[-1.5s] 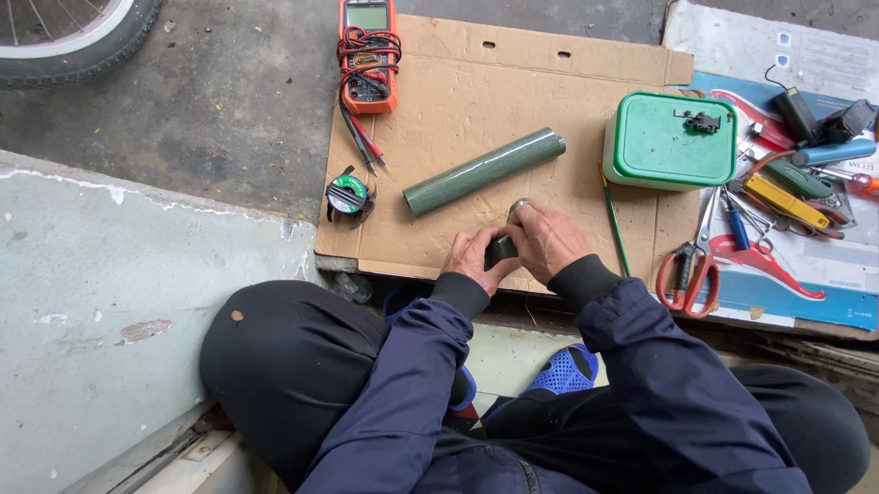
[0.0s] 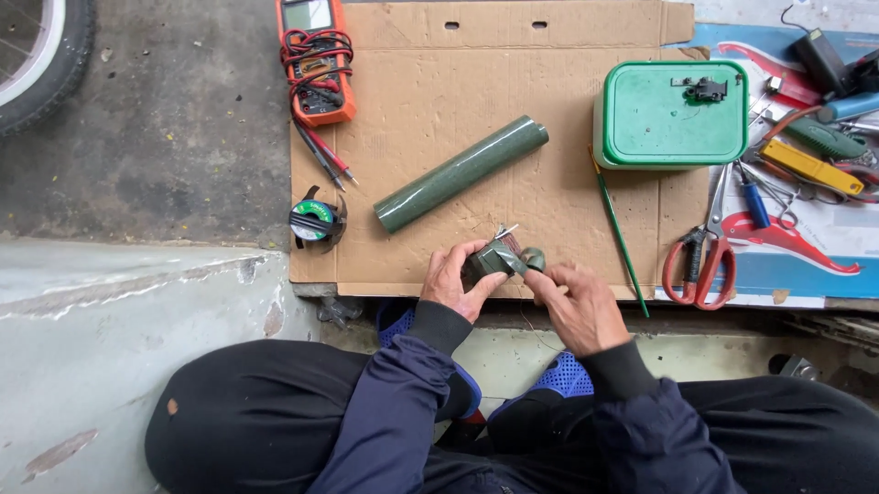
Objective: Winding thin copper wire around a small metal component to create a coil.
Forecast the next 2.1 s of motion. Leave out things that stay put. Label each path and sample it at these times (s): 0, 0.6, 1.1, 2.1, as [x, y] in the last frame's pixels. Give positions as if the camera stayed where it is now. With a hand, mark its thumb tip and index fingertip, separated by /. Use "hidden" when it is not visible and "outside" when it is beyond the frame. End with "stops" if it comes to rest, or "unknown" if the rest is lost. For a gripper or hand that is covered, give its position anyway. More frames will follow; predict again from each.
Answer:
curled strip of green insulating film: [532, 259] [533, 272] [528, 289] [518, 325]
right hand: [529, 274]/[540, 305] [555, 277]/[562, 264] [515, 259]/[518, 266] [523, 281]/[524, 297]

